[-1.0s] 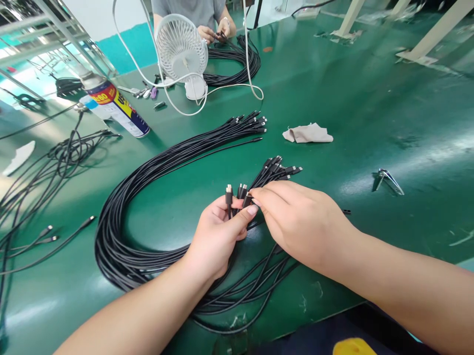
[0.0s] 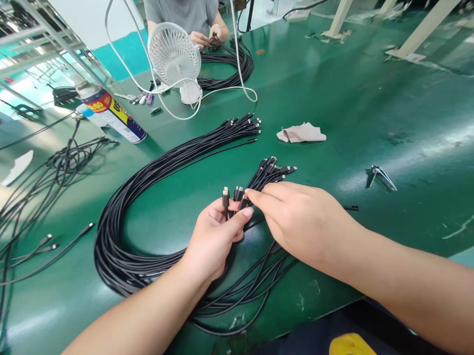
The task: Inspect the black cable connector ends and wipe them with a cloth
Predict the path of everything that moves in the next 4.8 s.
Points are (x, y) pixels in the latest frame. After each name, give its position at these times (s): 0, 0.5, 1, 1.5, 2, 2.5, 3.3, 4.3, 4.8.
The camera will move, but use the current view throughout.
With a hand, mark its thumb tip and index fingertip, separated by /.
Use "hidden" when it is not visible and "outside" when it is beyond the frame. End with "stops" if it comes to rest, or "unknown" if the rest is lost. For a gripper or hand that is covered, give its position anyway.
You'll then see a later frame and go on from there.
black pen-shaped tool: (350, 208) (272, 199) (274, 195) (278, 185) (277, 181) (277, 176) hidden (273, 193) (301, 198)
left hand: (258, 207)/(240, 213) (260, 208)/(244, 211) (264, 211)/(252, 212) (261, 211)/(249, 213) (261, 211)/(253, 213) (257, 208)/(253, 214) (248, 199)/(252, 214) (256, 212)/(262, 222) (246, 201)/(258, 213)
right hand: (266, 206)/(247, 193) (263, 197)/(250, 194) (256, 195)/(252, 204) (264, 186)/(256, 193) (252, 196)/(254, 206) (265, 179)/(263, 177) (257, 198)/(252, 202) (247, 194)/(250, 204) (261, 182)/(256, 182)

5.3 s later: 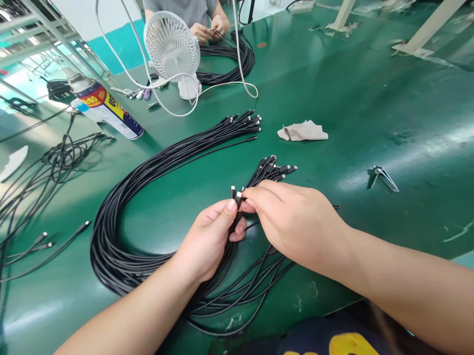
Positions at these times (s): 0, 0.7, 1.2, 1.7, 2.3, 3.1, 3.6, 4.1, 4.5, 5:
bundle of black cables: (114, 265) (108, 270) (107, 272) (106, 273) (107, 273) (109, 271) stops
black pen-shaped tool: (335, 207) (336, 208) (337, 208) (336, 208) (336, 208) (344, 206) (351, 203) (351, 203) (348, 205) (347, 204)
left hand: (244, 200)/(255, 209) (243, 200)/(249, 209) (254, 210)/(246, 212) (249, 205)/(250, 213) (245, 200)/(245, 225) (249, 203)/(247, 223) (249, 203)/(248, 222) (248, 203)/(254, 215) (247, 203)/(248, 223) (246, 203)/(254, 214)
right hand: (257, 205)/(247, 207) (259, 198)/(248, 200) (258, 205)/(245, 199) (258, 201)/(245, 197) (257, 203)/(247, 199) (261, 204)/(249, 200) (262, 205)/(248, 196) stops

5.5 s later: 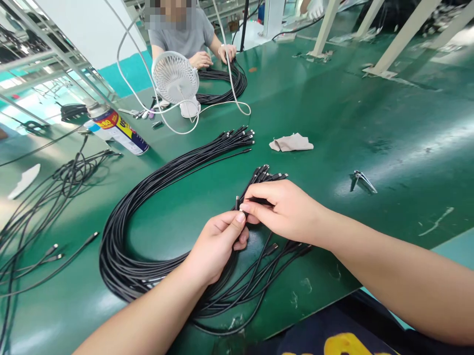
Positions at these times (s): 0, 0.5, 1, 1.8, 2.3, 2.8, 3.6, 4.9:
bundle of black cables: (121, 272) (104, 290) (105, 285) (107, 279) (98, 301) (101, 301) (110, 293) (106, 207)
small grey cloth: (292, 143) (292, 143) (292, 143) (292, 143) (286, 145) (271, 193) (255, 207) (252, 215)
black pen-shaped tool: (262, 201) (288, 210) (324, 204) (380, 196) stops
left hand: (249, 210)/(253, 224) (242, 206)/(251, 213) (240, 204)/(252, 212) (250, 209)/(254, 219) (264, 215)/(262, 232) (260, 219)/(263, 238) (256, 217)/(255, 232) (248, 215)/(253, 231)
right hand: (244, 207)/(247, 213) (257, 220)/(280, 220) (306, 226)/(303, 219) (388, 202)/(406, 166) (287, 148)/(289, 144) (268, 171)/(267, 182) (253, 211)/(262, 215) (244, 217)/(251, 221)

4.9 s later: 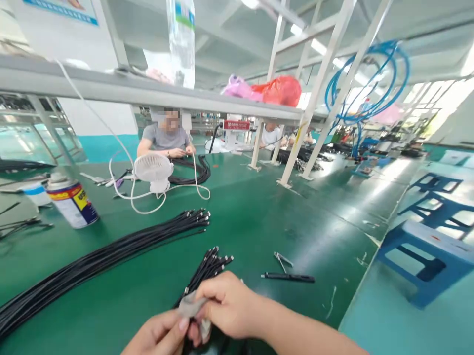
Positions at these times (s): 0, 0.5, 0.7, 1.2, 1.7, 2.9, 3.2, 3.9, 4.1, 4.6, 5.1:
bundle of black cables: (19, 311) outside outside outside outside outside outside outside outside outside outside
small grey cloth: (193, 308) (188, 309) (192, 315) (189, 309) (203, 287) (193, 317) (194, 307) (193, 318) (193, 320) (209, 294) (201, 326)
right hand: (186, 312)/(194, 319) (180, 316)/(192, 310) (177, 313)/(192, 308) (197, 308)/(198, 317) (207, 276)/(216, 292) (205, 303)/(201, 315) (208, 294)/(202, 305) (205, 315)/(211, 324) (203, 320)/(207, 326) (212, 293)/(217, 290) (201, 317)/(208, 319)

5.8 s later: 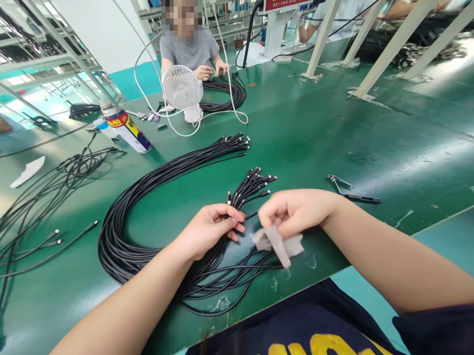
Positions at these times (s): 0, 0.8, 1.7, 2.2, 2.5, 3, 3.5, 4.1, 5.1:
small grey cloth: (278, 243) (248, 208) (251, 219) (251, 212) (245, 204) (244, 201) (254, 199) (254, 205) (250, 208)
left hand: (248, 219)/(242, 221) (250, 227)/(237, 225) (242, 230)/(239, 231) (249, 229)/(237, 229) (252, 221)/(242, 229) (250, 215)/(235, 227) (246, 216)/(246, 227) (247, 211)/(240, 217) (249, 215)/(240, 224)
right hand: (276, 247)/(274, 240) (247, 210)/(246, 219) (253, 221)/(252, 221) (251, 220)/(256, 217) (244, 205)/(243, 210) (247, 197)/(249, 200) (255, 199)/(246, 203) (260, 209)/(253, 211) (247, 218)/(248, 214)

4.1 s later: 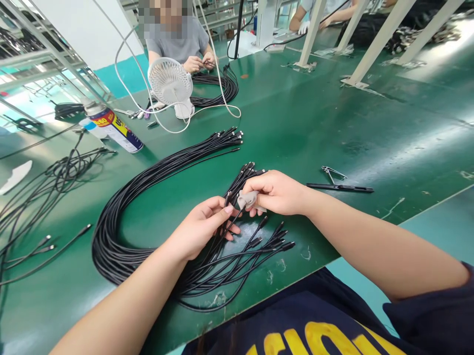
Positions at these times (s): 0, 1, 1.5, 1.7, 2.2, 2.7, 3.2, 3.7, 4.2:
small grey cloth: (247, 200) (243, 204) (245, 199) (244, 204) (247, 205) (248, 199) (246, 200) (245, 197) (250, 210)
left hand: (239, 207)/(234, 213) (241, 211)/(234, 220) (241, 208)/(234, 222) (242, 210)/(236, 224) (245, 212)/(237, 225) (241, 210)/(240, 224) (246, 217)/(247, 227) (241, 214)/(244, 223) (235, 209)/(234, 222)
right hand: (253, 204)/(247, 207) (241, 214)/(242, 210) (235, 212)/(243, 206) (237, 218)/(245, 207) (239, 222)/(246, 212) (238, 211)/(245, 206) (240, 203)/(244, 209) (249, 194)/(248, 203) (251, 219)/(240, 207)

